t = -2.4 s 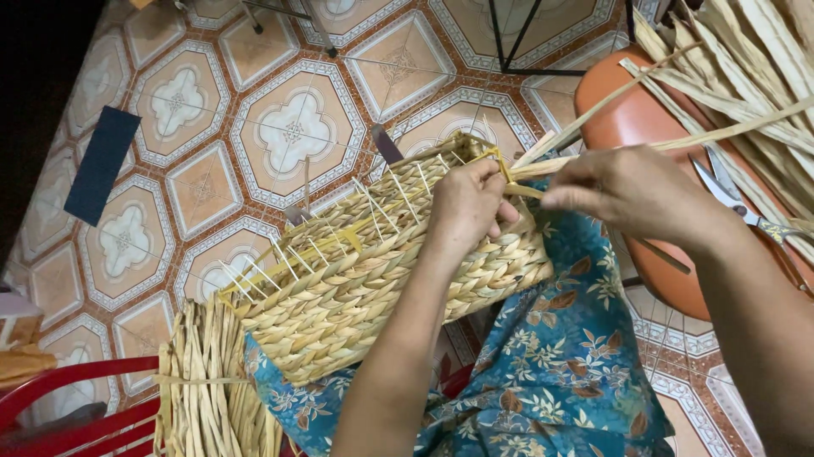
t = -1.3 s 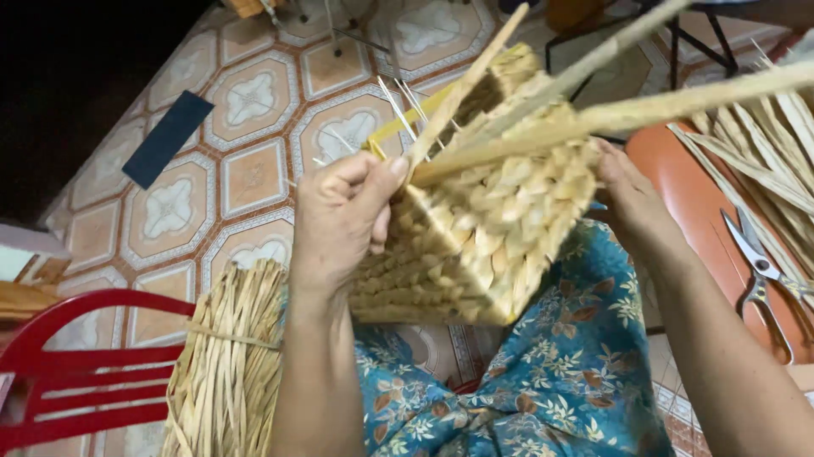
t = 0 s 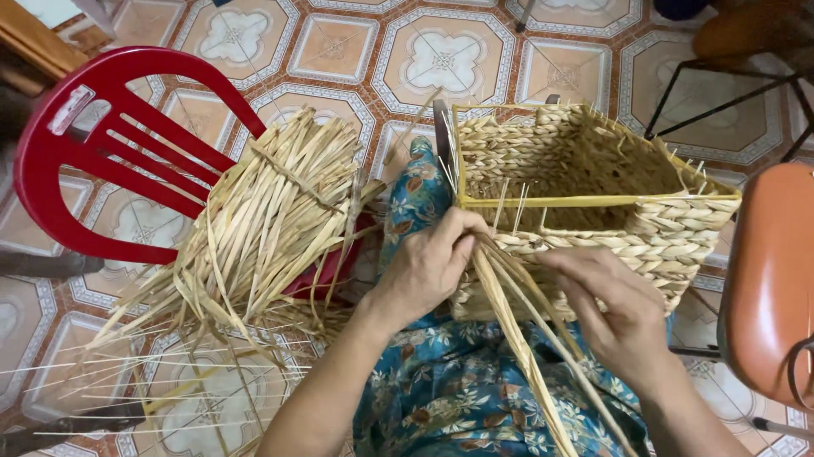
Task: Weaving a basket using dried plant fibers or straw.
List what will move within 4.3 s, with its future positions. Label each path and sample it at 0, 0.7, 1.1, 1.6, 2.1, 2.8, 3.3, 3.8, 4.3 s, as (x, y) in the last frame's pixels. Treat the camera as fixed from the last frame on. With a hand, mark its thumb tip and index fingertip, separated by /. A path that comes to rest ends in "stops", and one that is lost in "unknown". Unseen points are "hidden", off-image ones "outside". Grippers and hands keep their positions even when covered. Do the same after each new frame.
left hand: (473, 240)/(478, 227) (490, 230)/(486, 222) (493, 231)/(502, 226) (480, 235)/(492, 232) (494, 252)/(505, 246) (490, 237)/(498, 226) (506, 233)/(512, 227) (482, 217)/(496, 206) (515, 222)/(516, 218)
right hand: (561, 275)/(550, 251) (505, 266)/(509, 246) (553, 264)/(554, 250) (521, 311)/(528, 303) (572, 251)/(548, 241) (527, 241)/(528, 224) (557, 255)/(569, 219) (585, 250)/(608, 243) (529, 289)/(539, 251)

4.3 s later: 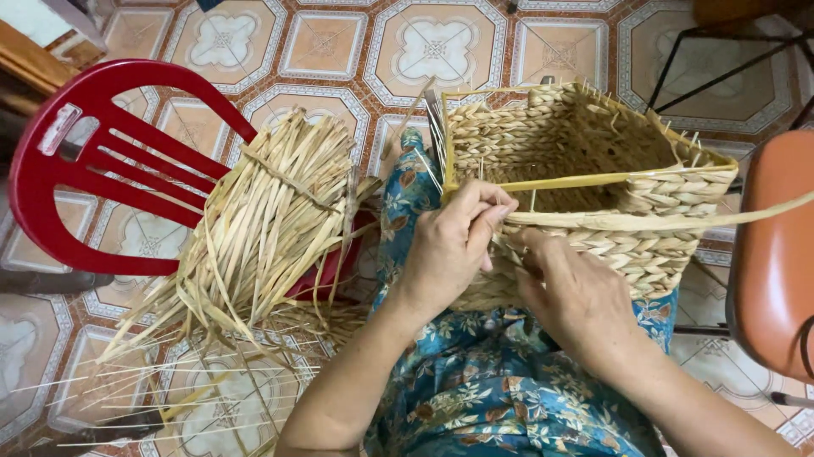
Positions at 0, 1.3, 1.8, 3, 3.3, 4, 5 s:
left hand: (505, 209)/(505, 204) (519, 212)/(510, 207) (516, 207)/(512, 202) (499, 231)/(519, 201) (499, 229)/(521, 203) (537, 235)/(544, 199) (519, 208)/(520, 196)
right hand: (524, 275)/(531, 236) (566, 211)/(560, 188) (541, 197)/(531, 194) (557, 208)/(554, 201) (591, 234)/(587, 220) (610, 205)/(602, 198) (550, 251)/(564, 241)

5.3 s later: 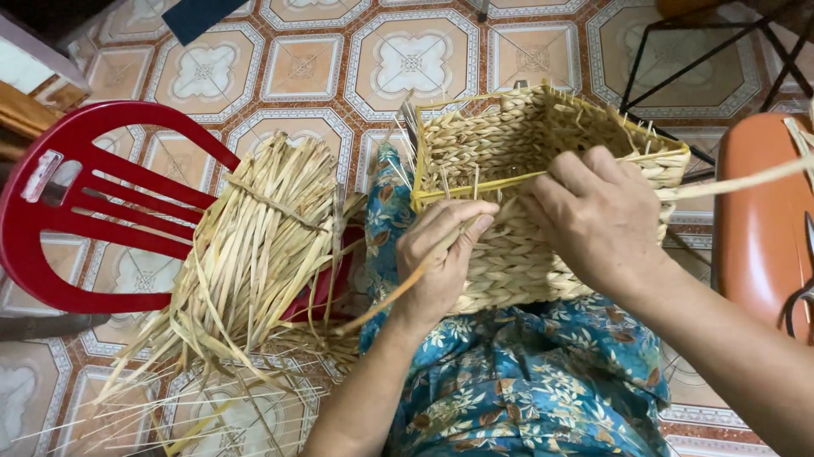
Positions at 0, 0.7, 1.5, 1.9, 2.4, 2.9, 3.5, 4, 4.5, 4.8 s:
left hand: (491, 220)/(492, 207) (477, 221)/(469, 199) (474, 216)/(478, 196) (488, 231)/(484, 222) (487, 240)/(484, 226) (468, 253)/(479, 226) (414, 351)/(421, 307) (418, 300)/(419, 268) (450, 247)/(452, 235) (462, 241)/(460, 225)
right hand: (524, 197)/(536, 192) (497, 231)/(491, 192) (497, 221)/(490, 181) (504, 232)/(507, 177) (514, 232)/(521, 198) (511, 228)/(520, 215) (523, 245)/(521, 214) (483, 240)/(472, 220) (487, 234)/(484, 221) (493, 224)/(486, 216)

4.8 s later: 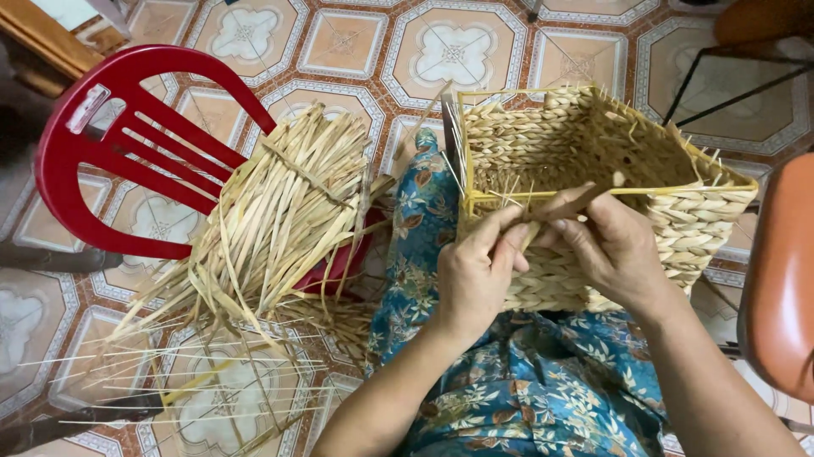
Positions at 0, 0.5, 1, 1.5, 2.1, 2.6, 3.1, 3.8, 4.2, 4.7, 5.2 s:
short dried fiber strand: hidden hidden hidden hidden hidden (303, 178) (320, 199) (353, 208) stops
long dried fiber strand: hidden hidden hidden hidden hidden hidden hidden hidden hidden (234, 152) (424, 269)
left hand: (523, 230)/(522, 213) (529, 226)/(525, 211) (516, 239)/(505, 212) (407, 226)/(410, 213) (349, 241)/(345, 241) (290, 259)/(294, 250) (265, 254)/(267, 244) (270, 225)/(264, 216) (261, 228)/(249, 223) (247, 277)/(258, 263) (320, 290)/(331, 269)
right hand: (556, 218)/(551, 208) (556, 215)/(551, 205) (532, 220)/(527, 212) (552, 216)/(557, 199) (607, 229)/(600, 223) (539, 266)/(527, 247) (502, 263)/(487, 237) (516, 263)/(502, 248) (519, 262)/(503, 250) (493, 281)/(478, 253) (536, 273)/(532, 252)

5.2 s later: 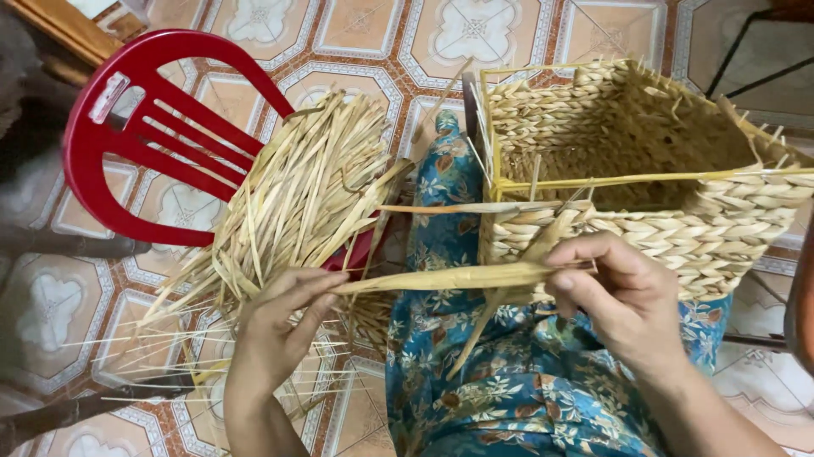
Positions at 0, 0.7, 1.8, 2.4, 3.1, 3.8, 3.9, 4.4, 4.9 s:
long dried fiber strand: (439, 278) (403, 267) (381, 254) (336, 285) (492, 204) (406, 239) (403, 235) (275, 206) (337, 85)
left hand: (332, 301)/(342, 278) (546, 250)/(561, 206) (540, 250)/(537, 213) (485, 252)/(495, 214) (534, 239)/(535, 227) (510, 287)/(510, 210) (484, 265)/(506, 207) (492, 264)/(467, 244) (506, 263)/(495, 255)
right hand: (560, 283)/(556, 259) (575, 218)/(585, 197) (562, 210)/(569, 196) (531, 244)/(532, 209) (550, 212)/(553, 198) (536, 214)/(540, 193) (552, 216)/(552, 192) (513, 219)/(517, 207) (537, 227)/(526, 201)

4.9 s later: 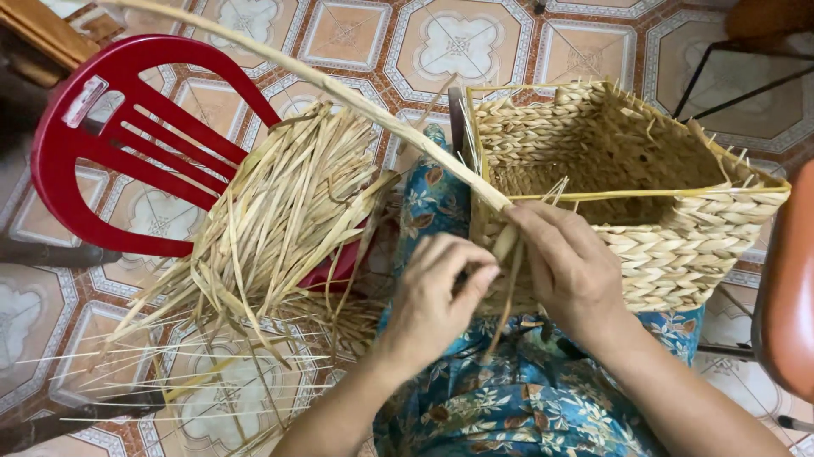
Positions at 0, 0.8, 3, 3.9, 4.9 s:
woven straw basket: (613, 197) (619, 207) (600, 187) (577, 186) (591, 192)
long dried fiber strand: (333, 88) (260, 237) (285, 219) (288, 215) (331, 193)
left hand: (493, 269)/(483, 262) (465, 215)/(473, 211) (208, 207)/(243, 204) (389, 214)/(412, 210) (450, 208)/(446, 197)
right hand: (524, 235)/(515, 209) (497, 285)/(494, 211) outside/(740, 454) (471, 205)/(464, 176) (476, 208)/(471, 187)

